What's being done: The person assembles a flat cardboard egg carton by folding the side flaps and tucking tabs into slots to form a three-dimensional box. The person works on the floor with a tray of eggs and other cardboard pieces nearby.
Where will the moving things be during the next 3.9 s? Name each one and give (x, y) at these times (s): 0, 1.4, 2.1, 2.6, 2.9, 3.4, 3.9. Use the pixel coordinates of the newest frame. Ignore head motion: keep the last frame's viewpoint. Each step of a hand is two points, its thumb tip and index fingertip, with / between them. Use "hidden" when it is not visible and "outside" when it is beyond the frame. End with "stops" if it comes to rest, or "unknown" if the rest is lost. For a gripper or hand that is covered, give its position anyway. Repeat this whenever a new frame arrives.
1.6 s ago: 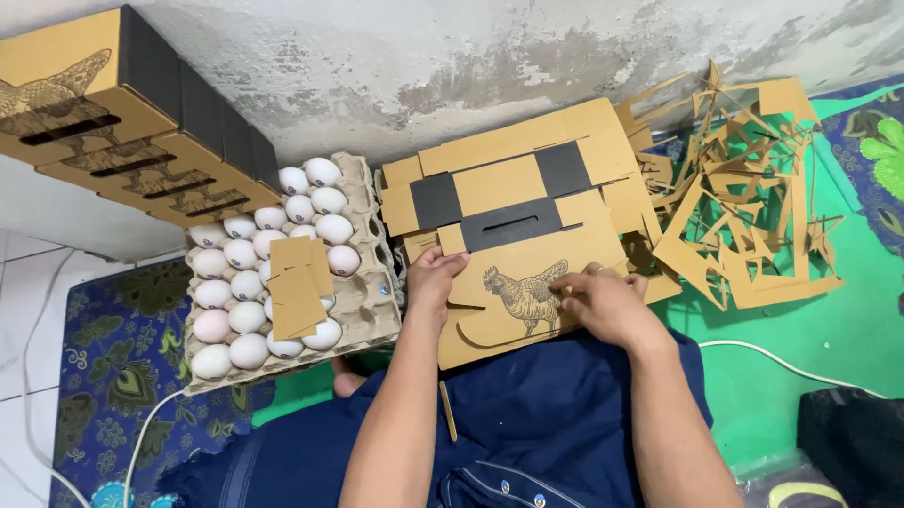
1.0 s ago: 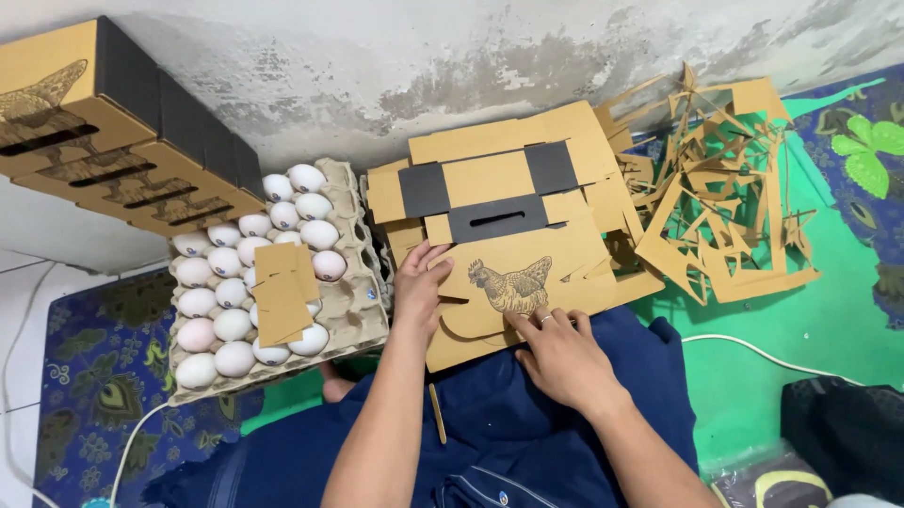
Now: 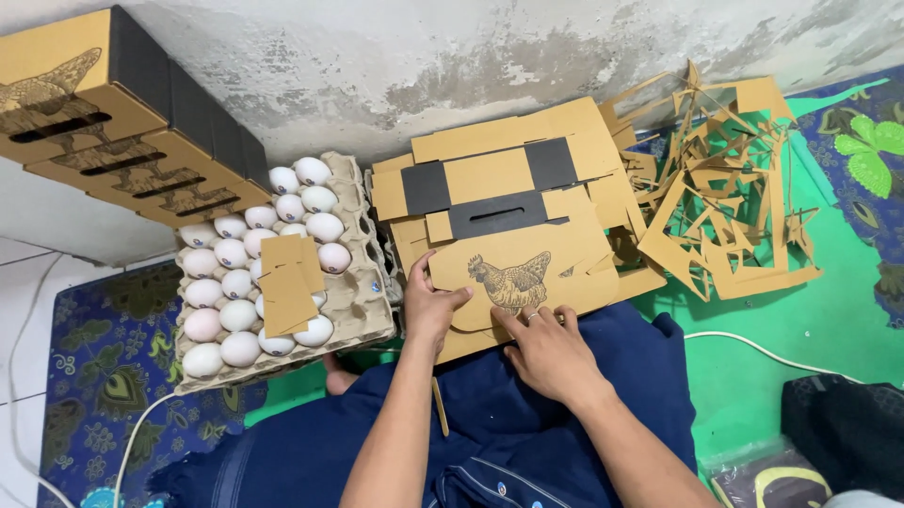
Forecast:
left hand: (469, 293)/(428, 254) (465, 289)/(435, 260) (469, 295)/(439, 263) stops

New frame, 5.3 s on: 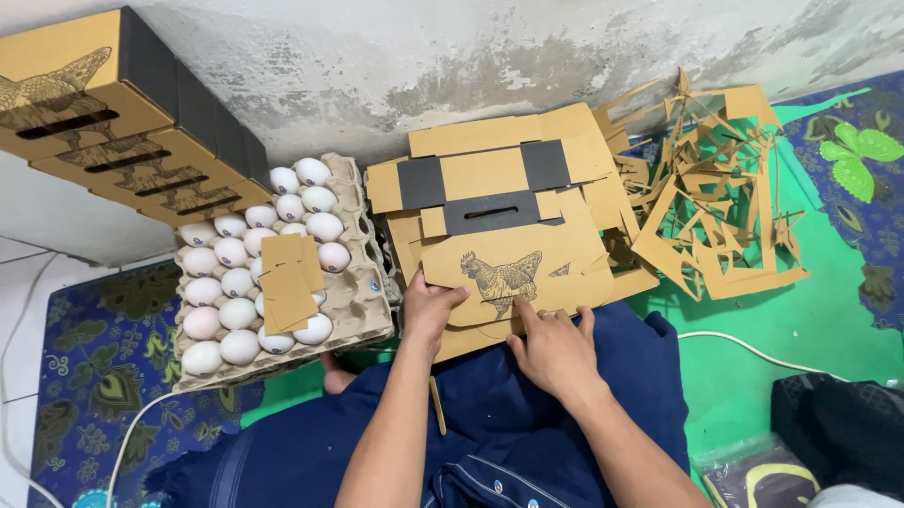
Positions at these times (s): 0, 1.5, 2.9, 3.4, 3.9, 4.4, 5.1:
flat cardboard carton blank with hen print and black panels: (492, 220) (492, 219) (495, 234) (492, 231) (494, 228) (496, 227) (506, 236)
left hand: (468, 292)/(443, 268) (468, 292)/(442, 269) (454, 277)/(447, 270) (454, 273)/(448, 269) (449, 271)/(447, 266) (440, 264)/(437, 261) (445, 261)/(444, 247)
right hand: (514, 340)/(520, 304) (517, 328)/(523, 303) (506, 343)/(509, 303) (496, 339)/(471, 312) (505, 338)/(486, 326) (506, 339)/(494, 324) (468, 334)/(466, 299)

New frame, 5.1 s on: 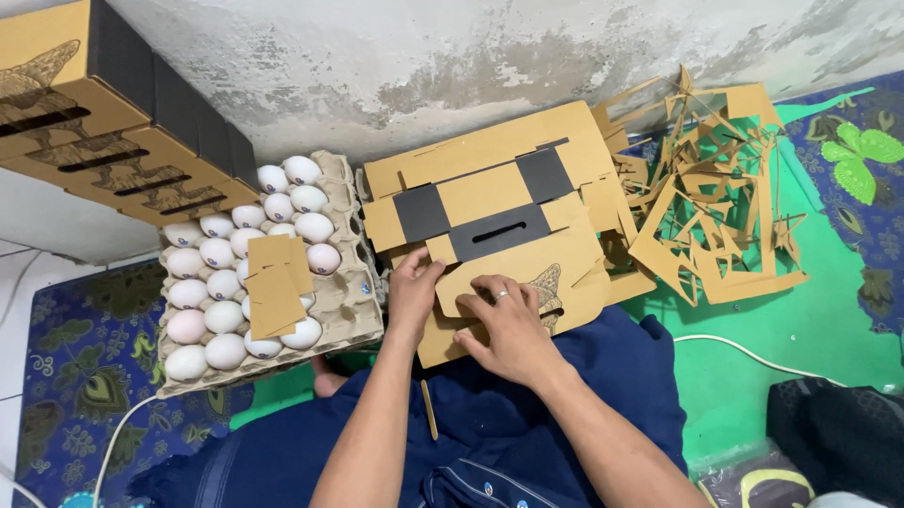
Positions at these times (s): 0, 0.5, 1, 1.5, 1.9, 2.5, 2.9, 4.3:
flat cardboard carton blank with hen print and black panels: (500, 238) (482, 236) (461, 223) (411, 205) (381, 194) (391, 206) (411, 221) (484, 245)
small printed cardboard strip: hidden hidden (487, 320) (465, 311) (441, 307) (450, 318) (461, 334) (511, 218)
left hand: (439, 263)/(437, 249) (430, 249)/(423, 238) (399, 237)/(395, 219) (342, 245)/(335, 219) (317, 246)/(316, 223) (323, 255)/(320, 231) (338, 262)/(329, 238) (421, 237)/(431, 243)
right hand: (461, 339)/(459, 303) (469, 317)/(472, 293) (549, 277)/(549, 268) (525, 297)/(526, 278) (507, 294)/(504, 273) (517, 307)/(513, 290) (508, 259)/(507, 233) (507, 238)/(511, 228)

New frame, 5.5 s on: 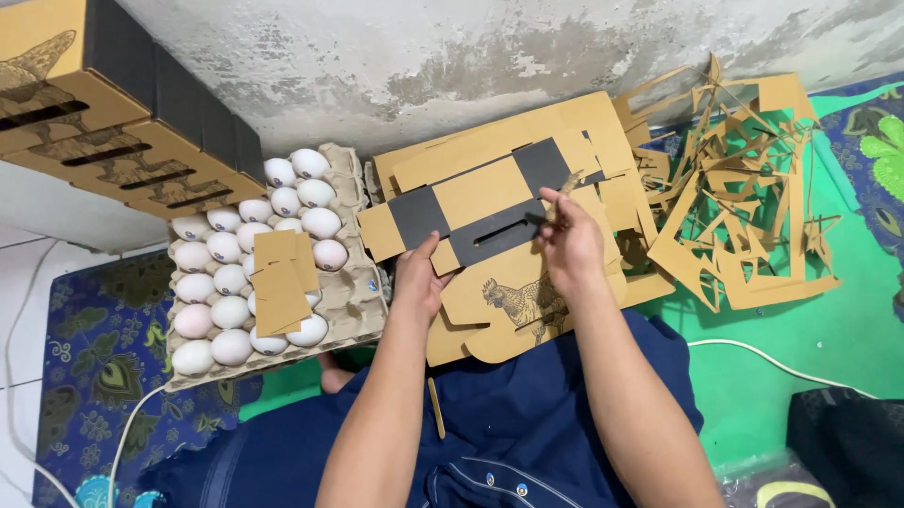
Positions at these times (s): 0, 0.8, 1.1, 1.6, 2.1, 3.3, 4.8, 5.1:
small printed cardboard strip: (564, 193) (481, 192) (471, 200) (473, 208) (468, 211) (469, 218) (468, 207) (466, 207)
right hand: (565, 194)/(543, 189) (466, 207)/(472, 224) (458, 203)/(456, 207) (457, 210)/(459, 206) (450, 218)/(456, 211) (451, 222)/(454, 216) (451, 211)/(452, 206) (448, 209)/(450, 202)

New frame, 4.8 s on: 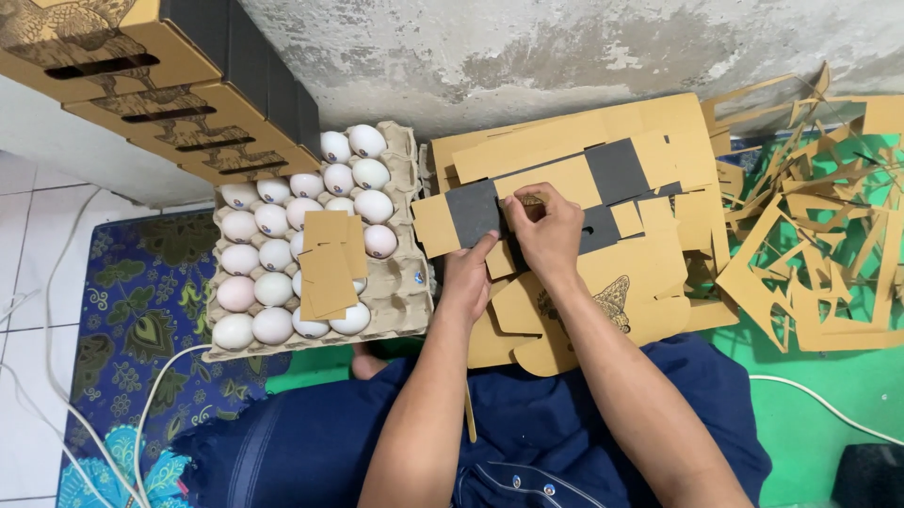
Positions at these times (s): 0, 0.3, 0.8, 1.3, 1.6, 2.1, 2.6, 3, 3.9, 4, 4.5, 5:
small printed cardboard strip: (530, 202) (528, 201) (525, 204) (640, 168) (629, 171) (627, 172) (633, 173) (627, 173) stops
left hand: (494, 232)/(496, 238) (495, 231)/(497, 239) (494, 235)/(496, 242) (491, 227)/(494, 235) (505, 227)/(500, 239) (514, 225)/(498, 239) stops
right hand: (510, 203)/(512, 198) (507, 201)/(511, 194) (505, 200)/(507, 197) (637, 170)/(637, 163) (625, 172)/(635, 157) (613, 183)/(630, 161) (616, 181)/(639, 155) (608, 183)/(624, 162) (610, 177)/(620, 165) stops

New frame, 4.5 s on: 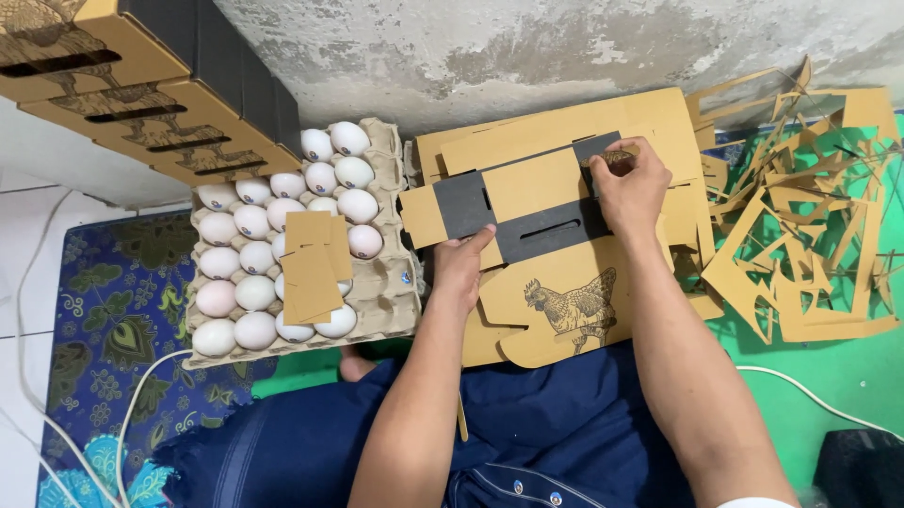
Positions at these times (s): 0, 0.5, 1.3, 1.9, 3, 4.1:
flat cardboard carton blank with hen print and black panels: (549, 236) (551, 235) (550, 235) (551, 235) (545, 228) (400, 255)
small printed cardboard strip: (616, 158) (610, 160) (718, 165) (652, 166) hidden hidden
left hand: (496, 225)/(481, 239) (496, 226)/(485, 237) (498, 225)/(482, 235) (491, 220)/(474, 232) (487, 223)/(476, 227) (318, 275)/(320, 267)
right hand: (600, 162)/(607, 151) (595, 164)/(601, 154) (715, 153)/(723, 157) (647, 165)/(659, 154) (684, 170)/(683, 161) (515, 187)/(521, 188)

